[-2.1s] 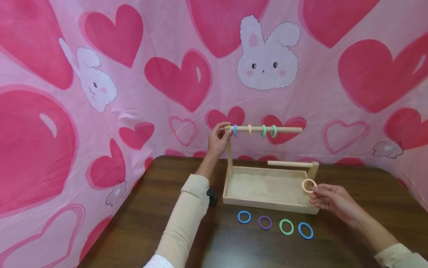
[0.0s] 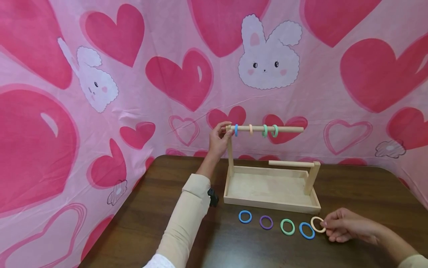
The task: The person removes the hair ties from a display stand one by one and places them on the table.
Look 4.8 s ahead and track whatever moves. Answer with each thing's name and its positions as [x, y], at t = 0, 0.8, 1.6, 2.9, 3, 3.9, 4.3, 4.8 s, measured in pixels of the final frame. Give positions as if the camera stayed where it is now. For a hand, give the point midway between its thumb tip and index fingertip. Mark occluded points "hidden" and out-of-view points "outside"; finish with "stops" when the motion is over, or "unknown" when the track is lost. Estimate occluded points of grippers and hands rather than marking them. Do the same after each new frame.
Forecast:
right hand: [327, 230] [325, 234] [327, 230] [312, 197] [310, 194] [288, 164] [284, 153] [281, 142]

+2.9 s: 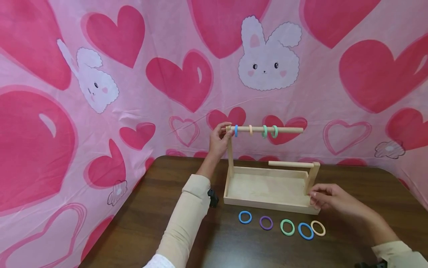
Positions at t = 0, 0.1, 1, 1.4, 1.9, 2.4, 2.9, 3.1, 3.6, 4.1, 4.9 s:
mint green hair tie: [275, 132] [275, 132] [275, 132] [275, 132] [275, 132] [275, 132] [275, 130] [275, 130] [275, 129] [278, 129] [284, 129]
right hand: [312, 197] [310, 194] [288, 165] [284, 154] [280, 143] [277, 137] [277, 134] [276, 134] [276, 132] [280, 133] [287, 134]

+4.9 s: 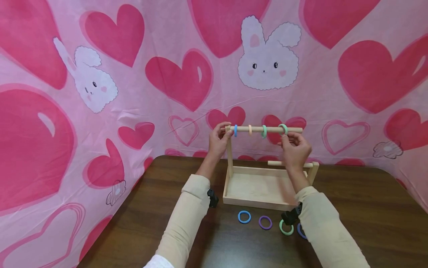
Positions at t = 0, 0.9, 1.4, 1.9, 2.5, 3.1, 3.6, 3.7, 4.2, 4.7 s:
mint green hair tie: [284, 130] [296, 129] [302, 129] [310, 131] [312, 133] [316, 145] [317, 154] [317, 155] [316, 166] [317, 178]
right hand: [287, 134] [299, 133] [307, 133] [315, 135] [318, 137] [323, 148] [324, 158] [323, 160] [324, 171] [327, 184]

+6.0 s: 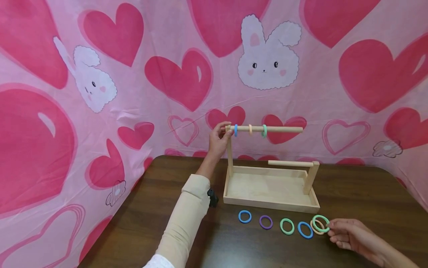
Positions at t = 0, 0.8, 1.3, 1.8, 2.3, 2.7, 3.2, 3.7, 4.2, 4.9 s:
mint green hair tie: [321, 223] [321, 246] [321, 247] stops
right hand: [333, 228] [333, 249] [332, 253] [333, 254] [322, 222] [307, 188] [287, 160] [276, 140] [270, 136] [265, 134]

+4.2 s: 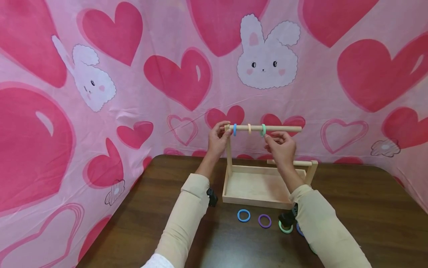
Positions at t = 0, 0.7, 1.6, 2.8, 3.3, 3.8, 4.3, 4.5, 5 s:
mint green hair tie: [263, 130] [264, 130] [268, 128] [274, 128] [276, 128] [281, 129] [284, 128] [285, 128] [290, 129]
right hand: [269, 135] [264, 133] [268, 132] [274, 132] [277, 132] [281, 133] [284, 132] [286, 132] [290, 132]

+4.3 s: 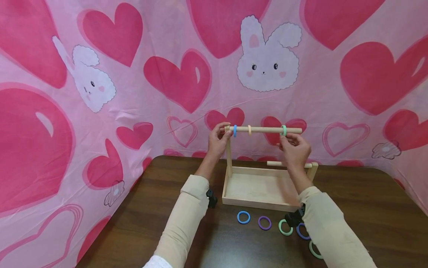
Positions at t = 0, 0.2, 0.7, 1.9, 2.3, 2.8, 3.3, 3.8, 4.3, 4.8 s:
mint green hair tie: [284, 130] [286, 130] [290, 131] [298, 131] [302, 131] [307, 133] [309, 138] [304, 151] [301, 162] [295, 181]
right hand: [284, 135] [286, 135] [291, 135] [301, 134] [304, 134] [310, 136] [312, 142] [309, 155] [307, 167] [303, 185]

